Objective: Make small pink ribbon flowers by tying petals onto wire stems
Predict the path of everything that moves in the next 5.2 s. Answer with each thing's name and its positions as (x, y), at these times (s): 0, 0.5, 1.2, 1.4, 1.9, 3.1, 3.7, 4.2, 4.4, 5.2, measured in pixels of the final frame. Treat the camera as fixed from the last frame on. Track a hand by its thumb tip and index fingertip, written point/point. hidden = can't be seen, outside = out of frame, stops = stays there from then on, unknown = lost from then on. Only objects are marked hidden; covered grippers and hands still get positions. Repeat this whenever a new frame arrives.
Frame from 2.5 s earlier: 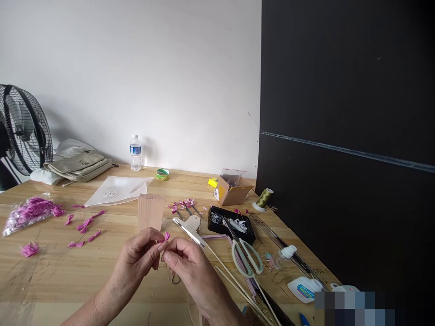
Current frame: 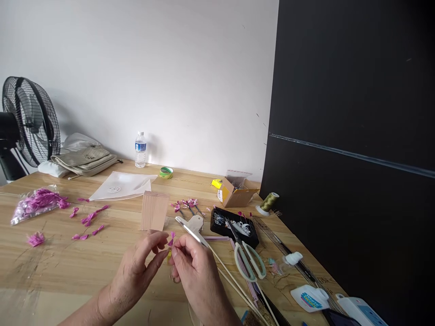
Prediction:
small pink ribbon flower on thin wire: (171, 240) (171, 250) (176, 247) (173, 243) (171, 247) (167, 245) (168, 247) (166, 246) (167, 246) (167, 250)
left hand: (162, 247)/(169, 242) (170, 253)/(175, 254) (165, 252)/(174, 251) (164, 249)/(171, 251) (167, 254)/(173, 255) (161, 251)/(167, 258) (160, 253)/(172, 256) (160, 251)/(168, 258) (157, 245)/(161, 258) (167, 245)/(152, 265)
right hand: (172, 246)/(171, 255) (177, 251)/(174, 261) (184, 250)/(174, 253) (181, 248)/(174, 254) (178, 249)/(173, 258) (176, 256)/(163, 253) (175, 252)/(165, 260) (172, 251)/(162, 256) (171, 249)/(165, 257) (165, 252)/(169, 266)

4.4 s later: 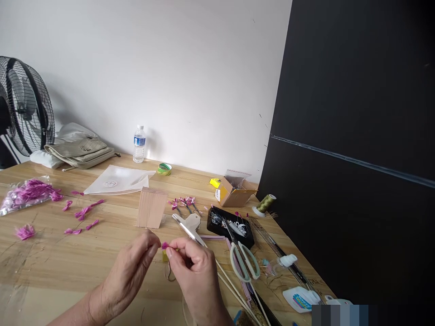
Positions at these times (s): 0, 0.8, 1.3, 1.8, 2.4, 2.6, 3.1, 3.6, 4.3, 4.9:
small pink ribbon flower on thin wire: (164, 245) (164, 250) hidden hidden hidden hidden hidden hidden (158, 260) (158, 257)
left hand: (154, 244)/(158, 257) (165, 244)/(148, 265) (161, 241)/(152, 267) (159, 239)/(152, 262) (160, 239)/(149, 263) (163, 240)/(146, 260) (164, 244)/(148, 264) (163, 239)/(150, 261) (163, 246)/(150, 267) (157, 246)/(143, 263)
right hand: (169, 248)/(162, 257) (162, 252)/(166, 266) (167, 251)/(166, 264) (166, 255)/(156, 258) (165, 253)/(163, 267) (171, 258)/(165, 266) (170, 255)/(164, 273) (163, 265)/(159, 257) (169, 255)/(160, 275) (167, 258)/(162, 270)

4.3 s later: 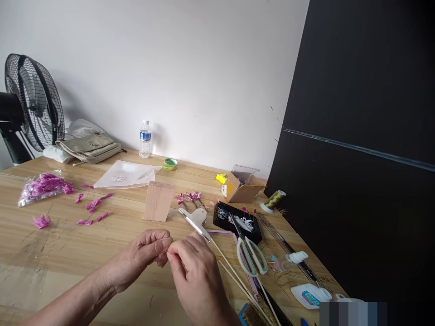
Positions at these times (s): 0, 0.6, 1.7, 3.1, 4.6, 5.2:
small pink ribbon flower on thin wire: (167, 251) (166, 248) (186, 229) (164, 228) hidden hidden
left hand: (171, 238)/(158, 258) (165, 238)/(152, 253) (188, 237)/(190, 233) (170, 234)/(164, 237) (159, 245)/(169, 232) (186, 248)/(181, 253)
right hand: (177, 247)/(169, 266) (175, 250)/(170, 261) (192, 232)/(186, 240) (178, 268)/(173, 276) (179, 236)/(180, 246) (179, 236)/(179, 248)

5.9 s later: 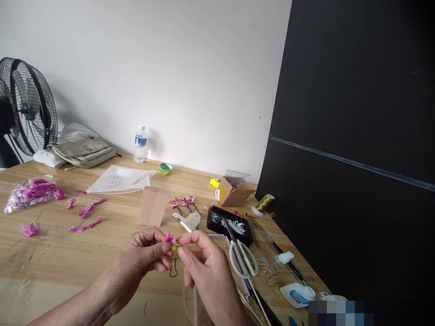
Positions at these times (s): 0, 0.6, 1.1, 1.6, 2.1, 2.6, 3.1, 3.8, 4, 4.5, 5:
small pink ribbon flower on thin wire: (169, 238) (168, 236) (169, 211) (159, 196) (163, 202) (166, 208) (172, 214) (183, 234) (175, 215) (157, 203) (158, 205)
left hand: (178, 242)/(170, 250) (176, 236)/(172, 251) (177, 214)/(169, 222) (167, 198)/(162, 207) (171, 205)/(167, 212) (175, 210)/(172, 220) (177, 215)/(177, 223) (190, 235)/(184, 250) (181, 216)/(175, 226) (164, 204)/(160, 213) (165, 205)/(160, 215)
right hand: (179, 242)/(179, 244) (170, 250)/(170, 251) (185, 232)/(177, 236) (172, 225)/(162, 217) (175, 222)/(160, 227) (184, 219)/(175, 228) (183, 212)/(183, 224) (175, 245)/(184, 240) (182, 228)/(187, 231) (162, 224)/(150, 218) (167, 220)/(155, 223)

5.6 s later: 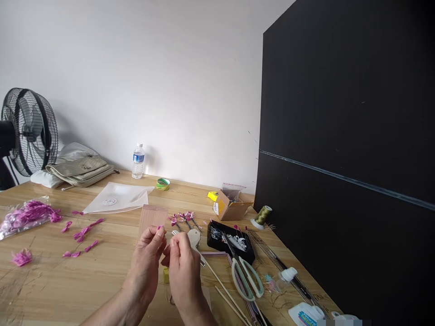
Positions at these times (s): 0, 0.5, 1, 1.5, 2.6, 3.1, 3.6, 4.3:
small pink ribbon flower on thin wire: (160, 227) (168, 234) (171, 240) (162, 224) (163, 230) (164, 231) (168, 232) (161, 225)
left hand: (168, 227)/(162, 241) (175, 236)/(174, 243) (177, 241)/(174, 252) (168, 225)/(165, 235) (168, 230)/(166, 238) (170, 231)/(166, 243) (173, 233)/(171, 242) (169, 226)/(164, 235)
right hand: (170, 236)/(168, 251) (174, 242)/(178, 245) (173, 256)/(176, 256) (185, 251)/(177, 254) (173, 239)/(164, 241) (175, 239)/(168, 249) (171, 243)/(173, 250) (187, 248)/(183, 247)

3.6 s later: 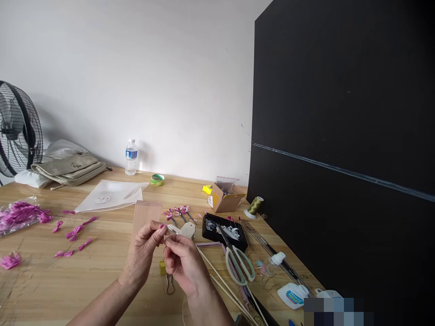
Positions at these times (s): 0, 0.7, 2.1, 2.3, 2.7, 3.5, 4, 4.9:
small pink ribbon flower on thin wire: (162, 226) (154, 220) (158, 224) (159, 225) (170, 229) (171, 246) (169, 243) (169, 237)
left hand: (167, 227)/(165, 236) (162, 221)/(158, 229) (166, 226)/(163, 234) (166, 226)/(164, 234) (153, 216)/(166, 214) (185, 251)/(186, 245) (186, 248)/(185, 252) (178, 235)/(170, 246)
right hand: (165, 237)/(167, 243) (181, 241)/(177, 240) (166, 234)/(169, 242) (166, 238)/(170, 243) (188, 236)/(187, 244) (194, 246)/(183, 257) (195, 249)/(190, 266) (213, 245)/(203, 240)

